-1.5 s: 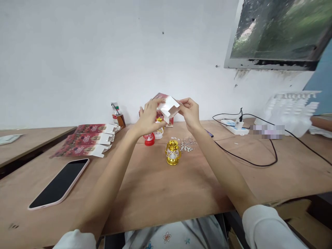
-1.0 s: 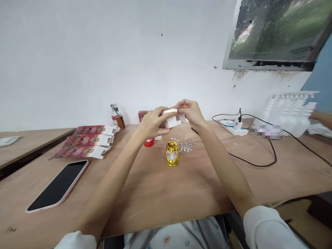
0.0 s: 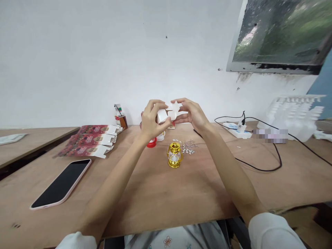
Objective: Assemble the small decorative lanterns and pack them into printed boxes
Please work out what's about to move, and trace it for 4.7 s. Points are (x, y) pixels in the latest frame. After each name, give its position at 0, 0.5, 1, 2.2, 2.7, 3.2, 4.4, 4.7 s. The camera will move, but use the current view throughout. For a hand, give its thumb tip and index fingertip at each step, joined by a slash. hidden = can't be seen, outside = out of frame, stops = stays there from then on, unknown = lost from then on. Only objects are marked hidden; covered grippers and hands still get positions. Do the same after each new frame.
red printed lantern box: (168, 114) (166, 118) (170, 121) hidden (154, 129) (163, 138) (173, 145) (175, 148)
gold lantern: (175, 156) (175, 156) (175, 156) (176, 157) (172, 157) (183, 114) (182, 125) (181, 130)
left hand: (169, 117)/(168, 108) (169, 121)/(168, 108) (176, 127)/(171, 113) unknown
right hand: (179, 103)/(172, 104) (170, 113)/(173, 109) (166, 114)/(163, 112) (175, 166)/(168, 151) (171, 160)/(166, 152) (186, 123)/(191, 107) (181, 131)/(182, 123) (183, 137)/(185, 137)

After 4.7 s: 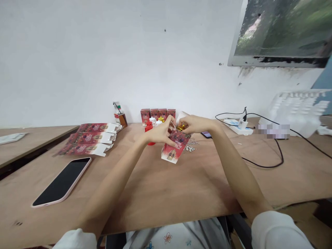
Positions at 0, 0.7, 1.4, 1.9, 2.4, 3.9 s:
red printed lantern box: (174, 146) (175, 155) (175, 155) (179, 153) (178, 154) (180, 118)
gold lantern: (181, 127) (177, 145) hidden hidden hidden hidden
left hand: (178, 147)/(176, 126) (175, 161)/(183, 131) (176, 159)/(182, 141) (181, 156)/(172, 138) (180, 154)/(176, 140) (179, 163)/(182, 160)
right hand: (183, 134)/(185, 134) (185, 133)/(177, 131) (176, 140)/(171, 134) unknown

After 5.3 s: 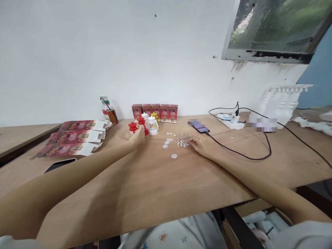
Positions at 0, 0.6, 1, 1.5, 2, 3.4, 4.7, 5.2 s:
red lantern: hidden (163, 150) (160, 155) (163, 153) (161, 152) (164, 160) (164, 158) (163, 155)
small button battery: hidden hidden hidden hidden hidden hidden (188, 144) (170, 151)
right hand: (191, 142)/(188, 142) (177, 146)/(176, 145) (181, 147)/(180, 149) (184, 152)/(183, 153) (186, 156)/(187, 156) (165, 173)/(169, 145) (190, 145)/(185, 144) (174, 151)/(174, 150)

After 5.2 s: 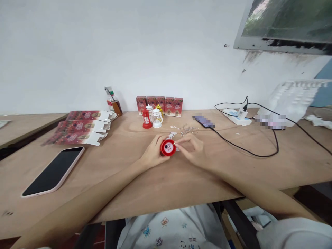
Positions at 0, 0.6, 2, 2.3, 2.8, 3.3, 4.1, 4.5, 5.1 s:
red lantern: (167, 147) (169, 148) (170, 149) (171, 150) (166, 145) (162, 142) (168, 146) (170, 150) (170, 150)
white battery cover: hidden hidden hidden hidden hidden (178, 150) (181, 139) (172, 150) (173, 150)
left hand: (169, 155)/(170, 138) (170, 155)/(171, 139) (171, 156)/(172, 139) (172, 157)/(172, 140) (170, 152)/(167, 138) (169, 148)/(162, 138) (170, 153)/(168, 140) (172, 158)/(171, 141) (173, 159)/(170, 142)
right hand: (178, 143)/(178, 142) (180, 142)/(179, 143) (179, 145)/(178, 146) (176, 148)/(174, 150) (179, 148)/(173, 139) (179, 152)/(176, 151) (183, 141)/(178, 139) (174, 153)/(172, 155) (175, 154)/(169, 156)

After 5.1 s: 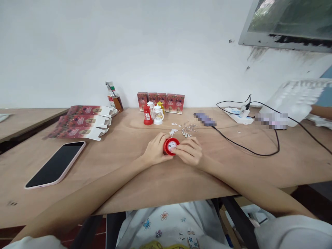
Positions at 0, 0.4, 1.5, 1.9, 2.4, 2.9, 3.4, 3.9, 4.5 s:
red lantern: (171, 147) (171, 147) (170, 144) (168, 143) (180, 129) (160, 133) (158, 135) stops
left hand: (173, 155)/(171, 138) (174, 154)/(172, 139) (172, 151)/(169, 138) (168, 150)/(168, 132) (168, 141)/(160, 131) (164, 135)/(165, 133) (156, 129)/(160, 131) stops
right hand: (176, 151)/(170, 152) (175, 150)/(172, 150) (172, 152)/(174, 145) (171, 149)/(176, 143) (186, 130)/(189, 128) (178, 139)/(176, 133) (185, 131)/(183, 130) (181, 126)/(181, 127) (173, 127)/(171, 130)

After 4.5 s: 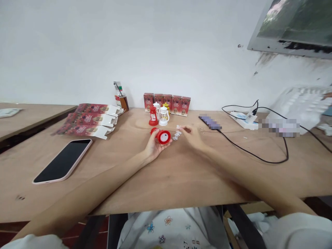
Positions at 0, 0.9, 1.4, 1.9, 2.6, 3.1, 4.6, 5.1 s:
red lantern: (162, 136) (164, 135) (165, 135) (165, 135) (167, 137) (167, 136) (173, 135) (179, 139)
small plastic battery tab: (181, 129) (178, 140) (178, 141) (177, 141) (178, 143) (178, 143) hidden hidden
left hand: (161, 129)/(165, 133) (167, 140)/(168, 134) (168, 141)/(169, 134) (169, 140)/(169, 135) (170, 141)/(172, 136) (170, 140)/(172, 135) (168, 136)/(168, 134) (172, 139)/(172, 138)
right hand: (180, 129)/(177, 132) (179, 142)/(178, 145) stops

